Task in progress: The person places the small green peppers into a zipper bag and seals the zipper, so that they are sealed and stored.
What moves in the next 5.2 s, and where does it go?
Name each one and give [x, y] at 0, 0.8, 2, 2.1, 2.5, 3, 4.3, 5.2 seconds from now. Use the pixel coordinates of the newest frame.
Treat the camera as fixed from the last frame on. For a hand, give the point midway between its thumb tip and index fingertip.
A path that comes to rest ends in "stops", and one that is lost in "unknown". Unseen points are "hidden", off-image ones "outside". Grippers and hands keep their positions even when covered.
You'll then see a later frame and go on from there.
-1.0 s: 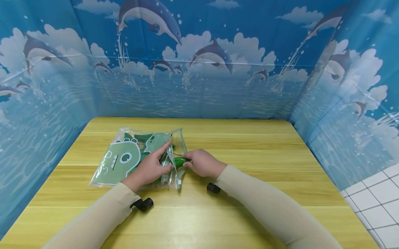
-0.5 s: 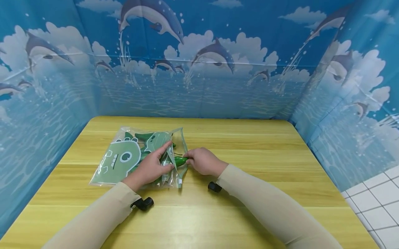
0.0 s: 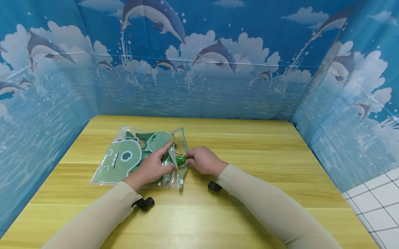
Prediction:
right hand: [191, 162] [188, 164] [184, 165] [184, 166] [184, 165] [189, 156] [196, 147] unknown

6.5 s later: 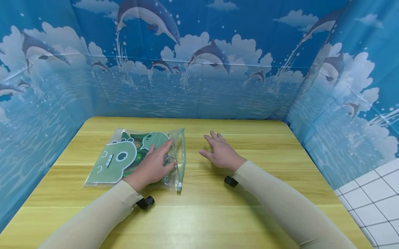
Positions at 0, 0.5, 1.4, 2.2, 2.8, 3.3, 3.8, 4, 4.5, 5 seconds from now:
left hand: [181, 150] [178, 149] [162, 144] unknown

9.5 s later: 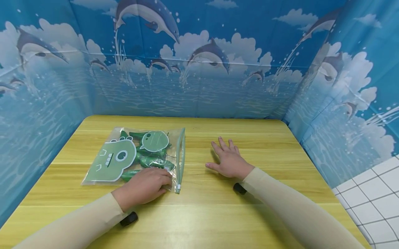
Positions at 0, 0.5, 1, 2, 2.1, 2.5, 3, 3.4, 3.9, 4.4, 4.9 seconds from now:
left hand: [175, 188] [175, 187] [173, 188] [176, 183] [175, 182] [172, 174] [170, 166] [170, 161] [172, 159] [174, 160] [176, 162]

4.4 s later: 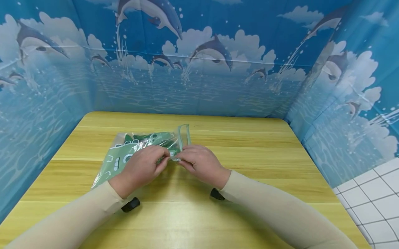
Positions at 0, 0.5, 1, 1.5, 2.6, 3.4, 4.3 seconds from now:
right hand: [182, 161] [183, 162] [184, 162] [186, 162] [187, 162] stops

